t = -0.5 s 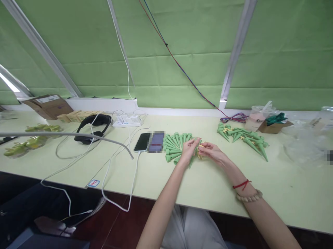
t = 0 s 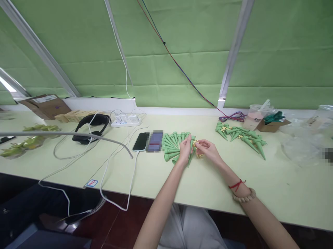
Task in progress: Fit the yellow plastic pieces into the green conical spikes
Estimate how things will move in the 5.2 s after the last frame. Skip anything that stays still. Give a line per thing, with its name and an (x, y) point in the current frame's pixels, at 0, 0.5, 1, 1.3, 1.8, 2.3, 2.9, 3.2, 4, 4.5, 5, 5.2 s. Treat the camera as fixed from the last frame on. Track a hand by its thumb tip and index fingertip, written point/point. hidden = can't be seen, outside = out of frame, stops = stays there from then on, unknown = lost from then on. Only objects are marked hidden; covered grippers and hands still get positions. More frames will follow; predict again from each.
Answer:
left hand: (191, 134)/(195, 143) (194, 135)/(199, 143) (196, 136)/(199, 138) (198, 139)/(199, 144) (194, 135)/(195, 144) stops
right hand: (195, 143)/(197, 145) (196, 146)/(201, 148) (197, 143)/(197, 145) (196, 149)/(198, 148) (193, 146)/(195, 146) (194, 147)/(198, 149) (194, 147)/(194, 147) (195, 145)/(196, 144) (195, 143)/(197, 150) (194, 147)/(196, 154) (196, 148)/(198, 154) (196, 146)/(196, 149)

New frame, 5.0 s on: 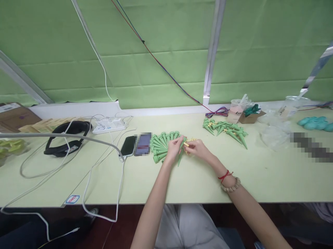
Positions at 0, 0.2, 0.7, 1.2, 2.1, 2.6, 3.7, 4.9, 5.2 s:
left hand: (184, 135)/(188, 139) (183, 135)/(187, 139) (184, 136)/(188, 140) (184, 136)/(185, 145) (183, 135)/(186, 144) (185, 136)/(187, 140) (184, 136)/(185, 143) (189, 144)/(189, 145) (184, 138)/(185, 141)
right hand: (184, 148)/(186, 153) (184, 145)/(184, 149) (184, 145)/(185, 144) (182, 147)/(188, 147) (184, 144)/(185, 148) (184, 146)/(186, 145) (182, 146)/(186, 146) (181, 154)/(185, 154) (180, 148)/(181, 149)

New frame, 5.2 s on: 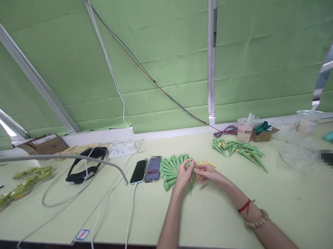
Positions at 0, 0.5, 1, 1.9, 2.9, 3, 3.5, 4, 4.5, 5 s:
left hand: (196, 161)/(197, 163) (195, 161)/(203, 169) (193, 159)/(199, 166) (197, 159)/(202, 165) (198, 162)/(202, 169) (195, 161)/(203, 167) (198, 163)/(205, 168) (193, 159)/(198, 168) (192, 159)/(199, 163) (192, 158)/(197, 166)

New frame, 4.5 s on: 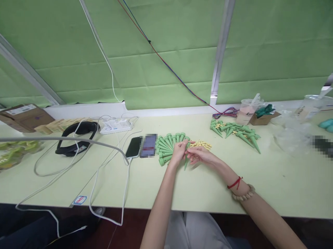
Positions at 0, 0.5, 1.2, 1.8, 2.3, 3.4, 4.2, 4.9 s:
right hand: (186, 150)/(185, 155) (189, 152)/(189, 154) (189, 150)/(189, 151) (189, 147)/(188, 151) (187, 148)/(191, 152) (187, 152)/(191, 149) (188, 150)/(188, 155) (187, 149)/(188, 153)

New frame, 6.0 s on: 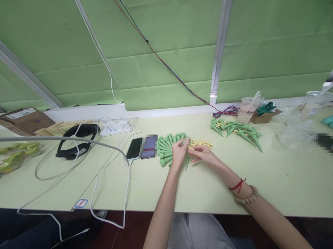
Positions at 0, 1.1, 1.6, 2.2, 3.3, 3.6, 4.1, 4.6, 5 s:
right hand: (188, 150)/(188, 152) (189, 146)/(186, 150) (187, 149)/(190, 156) (188, 152)/(194, 153) (191, 151)/(191, 151) (188, 150)/(197, 148) (188, 149)/(192, 152) stops

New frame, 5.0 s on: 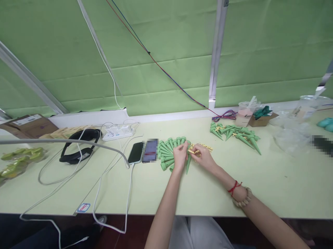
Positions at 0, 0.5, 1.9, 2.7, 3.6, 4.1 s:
green conical spike: (188, 159) (188, 159) hidden (244, 138) (240, 140) (240, 140)
left hand: (188, 140)/(191, 145) (191, 141)/(193, 149) (190, 148)/(183, 141) (183, 145)/(182, 142) (189, 140)/(188, 140) (192, 142)/(188, 139)
right hand: (189, 154)/(192, 154) (189, 153)/(191, 153) (199, 154)/(195, 153) (239, 142)/(235, 140) (194, 142)/(192, 149) (192, 142)/(194, 153)

